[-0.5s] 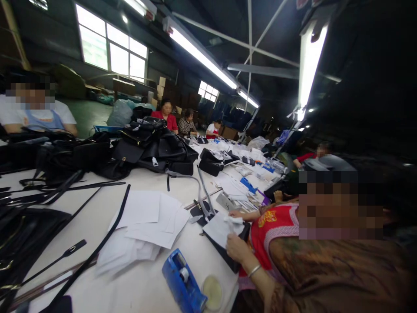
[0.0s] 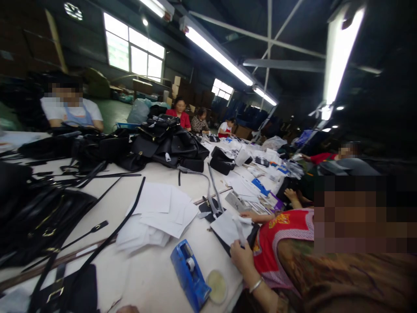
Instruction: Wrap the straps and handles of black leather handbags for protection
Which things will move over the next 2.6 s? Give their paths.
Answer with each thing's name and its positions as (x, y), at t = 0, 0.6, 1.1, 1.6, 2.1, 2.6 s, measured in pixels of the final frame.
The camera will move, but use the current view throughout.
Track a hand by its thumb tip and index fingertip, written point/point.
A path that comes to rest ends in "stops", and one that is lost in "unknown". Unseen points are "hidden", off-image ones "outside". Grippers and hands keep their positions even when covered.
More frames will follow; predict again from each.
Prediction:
right hand: (236, 238)/(222, 246) outside (219, 255)/(223, 259) outside outside outside

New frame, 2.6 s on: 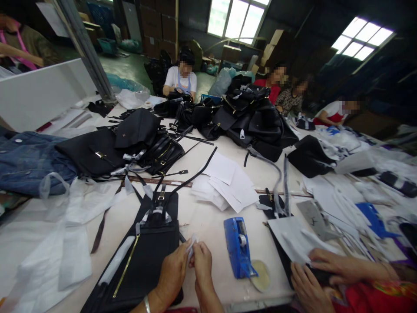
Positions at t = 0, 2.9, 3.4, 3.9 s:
right hand: (195, 244)/(193, 253) (258, 273)/(258, 278) (261, 287)/(262, 286) (266, 289)/(263, 289)

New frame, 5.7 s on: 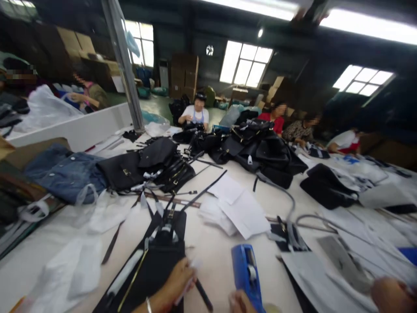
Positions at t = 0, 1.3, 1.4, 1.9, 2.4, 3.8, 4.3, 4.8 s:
short white foam wrap: (192, 270) (183, 281) (183, 281) (187, 271) (183, 281) (187, 280) (185, 284) (186, 284)
left hand: (200, 269)/(195, 274) (193, 260)/(197, 265) (192, 260)/(195, 264) (196, 262)/(192, 269) (184, 268)/(191, 278) (197, 279)/(192, 289) (194, 283)/(189, 291) (196, 283)/(190, 291)
right hand: (227, 279)/(226, 280) (198, 257)/(199, 257) (197, 259)/(198, 264) (193, 255)/(194, 263) (194, 274)/(193, 269) (197, 283)/(196, 279) (201, 281)/(200, 284) (265, 303)/outside

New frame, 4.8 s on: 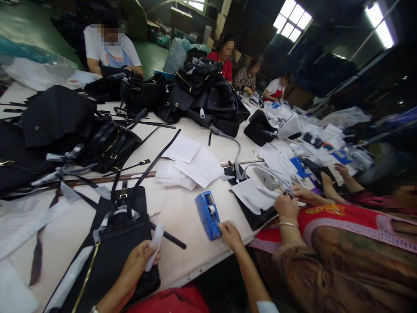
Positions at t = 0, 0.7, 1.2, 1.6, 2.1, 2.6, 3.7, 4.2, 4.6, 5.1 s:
black leather backpack with gold zipper: (114, 252) (114, 252) (114, 252) (114, 252) (114, 252) (114, 252) (115, 242) (112, 235) (92, 234) (87, 253)
short white foam wrap: (154, 246) (154, 247) (154, 247) (154, 246) (152, 251) (153, 247) (143, 228) stops
left hand: (161, 244)/(158, 251) (161, 246)/(158, 252) (157, 246)/(155, 252) (157, 245)/(154, 250) (154, 247)/(153, 249) (151, 236)/(154, 246) unknown
right hand: (221, 224)/(221, 231) (225, 236)/(224, 244) (224, 245)/(223, 250) (162, 247)/(155, 249) (159, 244)/(151, 237) (160, 241)/(161, 226) (124, 191)/(134, 185) (95, 203)/(111, 188) (92, 184)/(97, 184) (39, 97)/(50, 90)

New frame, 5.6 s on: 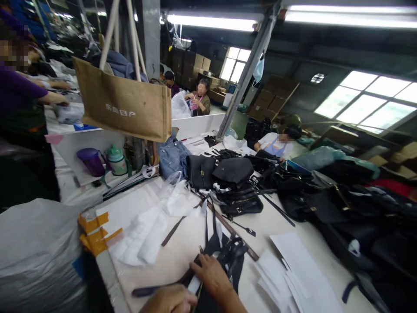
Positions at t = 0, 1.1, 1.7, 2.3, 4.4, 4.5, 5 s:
long white foam strip: hidden (172, 200) (180, 214) (168, 211) (160, 222) stops
left hand: (188, 302)/(196, 297) (159, 224)/(169, 220) (181, 212)/(179, 216) (162, 219)/(160, 225) (163, 224)/(162, 226) (162, 224)/(160, 228) (156, 223)/(155, 228)
right hand: (200, 268)/(191, 263) (195, 210)/(194, 207) (189, 213)/(187, 223) (179, 206)/(177, 201) (247, 305)/outside (212, 268)/(207, 282) (161, 229)/(163, 229)

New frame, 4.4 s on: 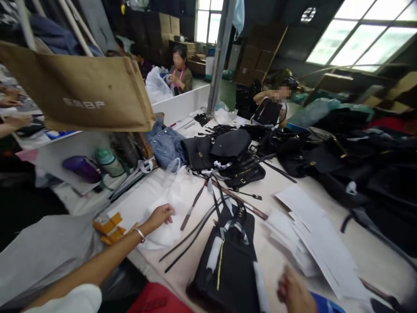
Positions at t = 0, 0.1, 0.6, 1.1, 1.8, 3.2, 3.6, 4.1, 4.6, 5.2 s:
left hand: (177, 210)/(175, 212) (175, 210)/(175, 213) (169, 211)/(169, 215) (164, 214)/(164, 219) (173, 208)/(178, 204) (172, 208)/(171, 212) (173, 211)/(174, 214) (176, 204)/(174, 210) (174, 212)/(175, 214) (173, 207)/(172, 211)
right hand: (267, 257)/(262, 266) (230, 236)/(228, 248) (176, 214)/(177, 214) (184, 207)/(182, 204) (179, 212)/(180, 214) (185, 218)/(180, 217) (185, 212)/(183, 213) (181, 211)/(181, 214) (180, 210)/(180, 217) (180, 230)/(179, 232)

